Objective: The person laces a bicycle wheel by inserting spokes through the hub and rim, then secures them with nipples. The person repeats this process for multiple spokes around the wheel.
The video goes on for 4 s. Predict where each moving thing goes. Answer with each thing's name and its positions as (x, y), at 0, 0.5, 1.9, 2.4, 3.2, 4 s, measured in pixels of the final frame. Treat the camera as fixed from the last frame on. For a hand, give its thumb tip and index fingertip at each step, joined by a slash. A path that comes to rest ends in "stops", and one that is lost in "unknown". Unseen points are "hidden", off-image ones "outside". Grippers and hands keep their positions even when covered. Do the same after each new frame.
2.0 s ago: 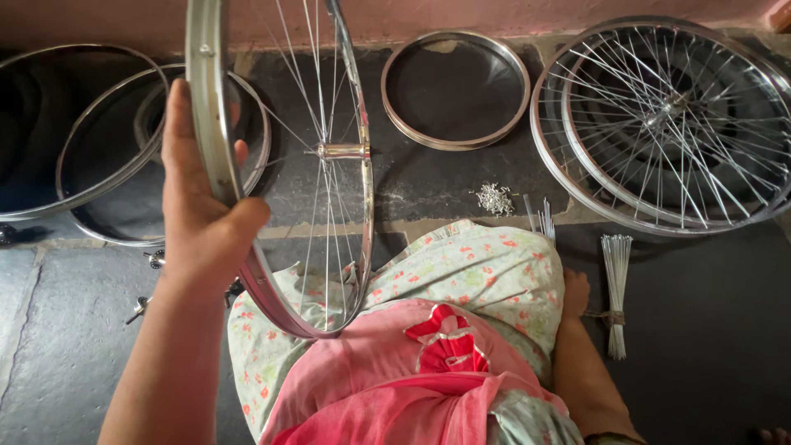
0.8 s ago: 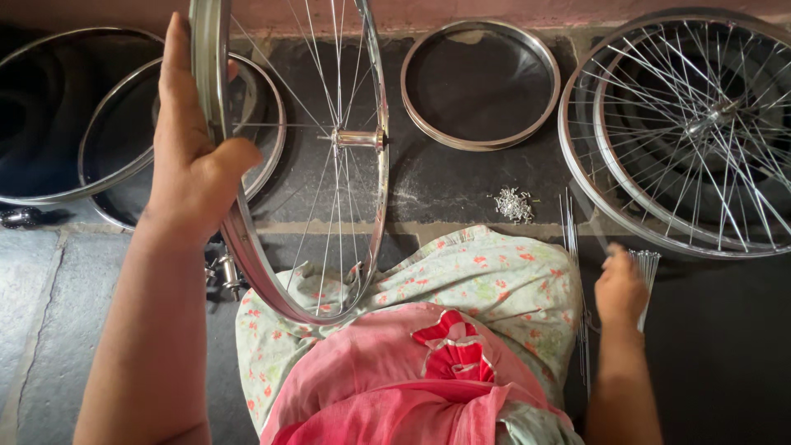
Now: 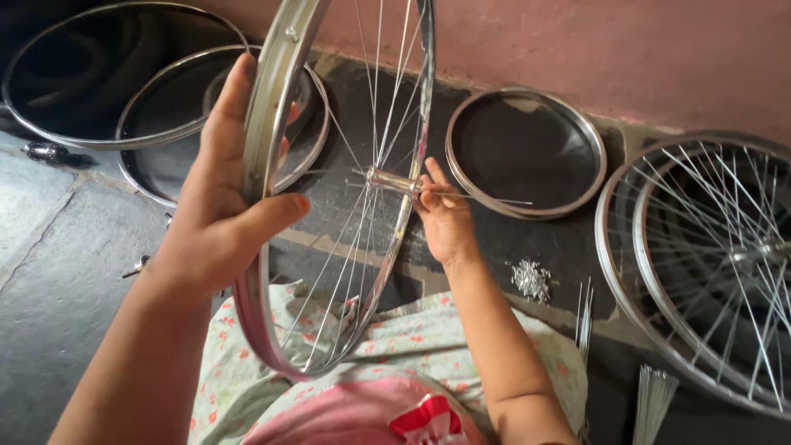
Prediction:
partly laced bicycle wheel: (352, 173) (326, 176) (353, 184) (350, 179) (345, 177) (343, 180)
steel spoke: (445, 194) (423, 202) (325, 202) (328, 193) stops
left hand: (288, 208)/(241, 67) (326, 210)/(334, 197) (202, 204)/(216, 197) (241, 180)/(244, 181) (241, 173)/(246, 170) (245, 164)/(248, 158)
right hand: (428, 199)/(433, 194) (407, 205)/(411, 201) (405, 207)/(421, 175) stops

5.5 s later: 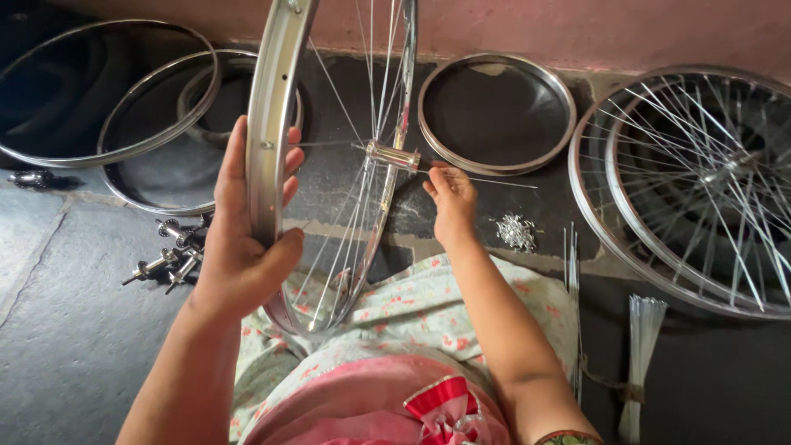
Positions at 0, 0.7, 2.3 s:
partly laced bicycle wheel: (346, 151) (317, 171) (317, 152)
steel spoke: (470, 179) (464, 177) (599, 290)
left hand: (285, 237)/(238, 123) (258, 239)/(207, 129) (260, 93)/outside
right hand: (434, 172)/(436, 170) (449, 164)/(450, 161) (602, 309)/(602, 296)

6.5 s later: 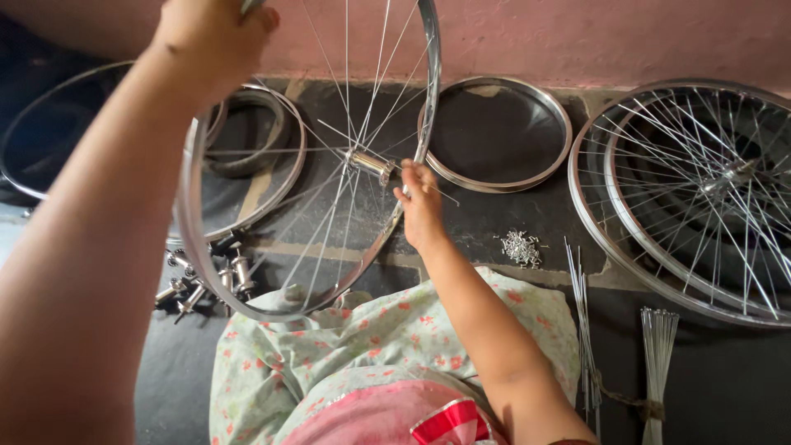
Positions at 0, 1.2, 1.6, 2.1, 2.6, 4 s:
steel spoke: (389, 162) (389, 179) (373, 173) (314, 151) (307, 137) hidden
right hand: (405, 168)/(408, 160) (376, 189)/(380, 162) (375, 191)/(383, 164) (371, 192)/(378, 166) (362, 192)/(376, 157) (394, 199)/(384, 194)

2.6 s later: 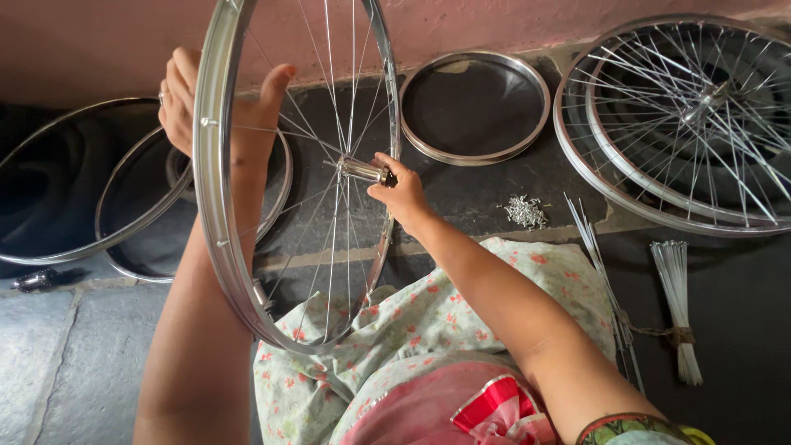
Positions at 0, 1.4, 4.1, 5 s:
partly laced bicycle wheel: (315, 166) (343, 153) (380, 129) (388, 135)
left hand: (286, 64)/(203, 66) (216, 140)/(186, 89) (345, 42)/(325, 32) (352, 45)/(329, 31)
right hand: (366, 187)/(372, 150) (399, 187)/(389, 184) (389, 138)/(379, 131) (393, 130)/(398, 135)

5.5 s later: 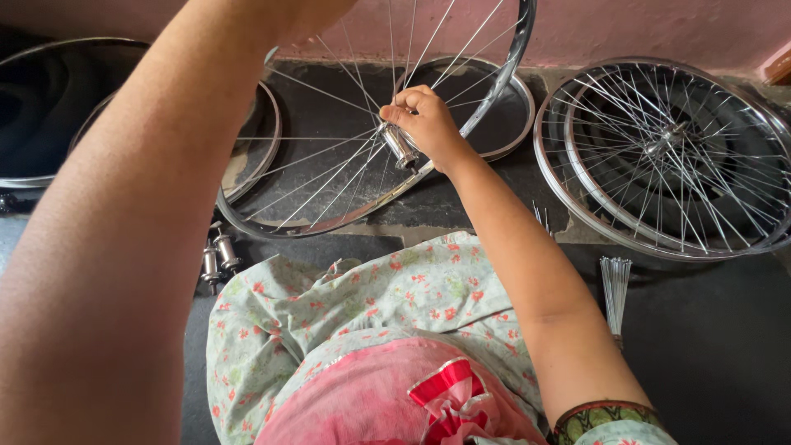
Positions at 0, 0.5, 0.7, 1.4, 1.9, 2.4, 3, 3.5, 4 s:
partly laced bicycle wheel: (377, 111) (373, 108) (372, 106) (358, 109) (352, 122) (339, 147) (309, 145) (306, 131) (329, 101)
steel spoke: hidden hidden hidden hidden hidden hidden (357, 202) (380, 208) (392, 164)
right hand: (382, 110)/(391, 114) (379, 114)/(388, 114) (383, 115)/(391, 113) (393, 124)/(381, 120) (384, 122)/(375, 113) (394, 184)/(394, 181) (345, 204)/(340, 193) (398, 181)/(391, 180) (483, 194)/(478, 190)

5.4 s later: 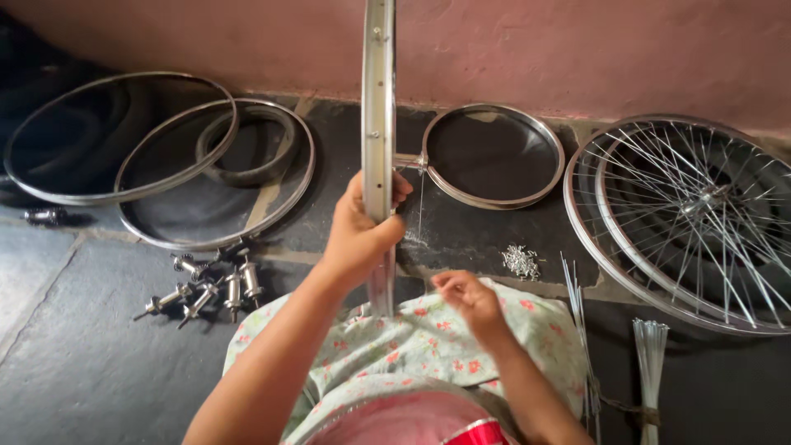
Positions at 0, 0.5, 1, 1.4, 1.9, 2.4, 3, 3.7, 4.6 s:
partly laced bicycle wheel: (381, 148) (393, 194) (394, 189) (393, 187) (388, 191) (386, 198) (385, 192) (387, 185) (384, 186)
small spoke nipple: hidden hidden hidden hidden (462, 286) (415, 263) hidden hidden hidden
left hand: (398, 218)/(400, 181) (409, 274)/(430, 235) (432, 246)/(440, 245) (418, 249)/(425, 251) (416, 250)/(420, 249) (416, 249)/(421, 246) (412, 252)/(420, 246) (416, 244)/(422, 242) (414, 252)/(422, 244)
right hand: (441, 292)/(441, 289) (400, 382)/(397, 372) (406, 385)/(404, 374) (406, 388)/(407, 378) (471, 293)/(473, 287) (420, 264)/(420, 259) (417, 259)/(412, 255) (419, 265)/(414, 255) (422, 290)/(414, 268)

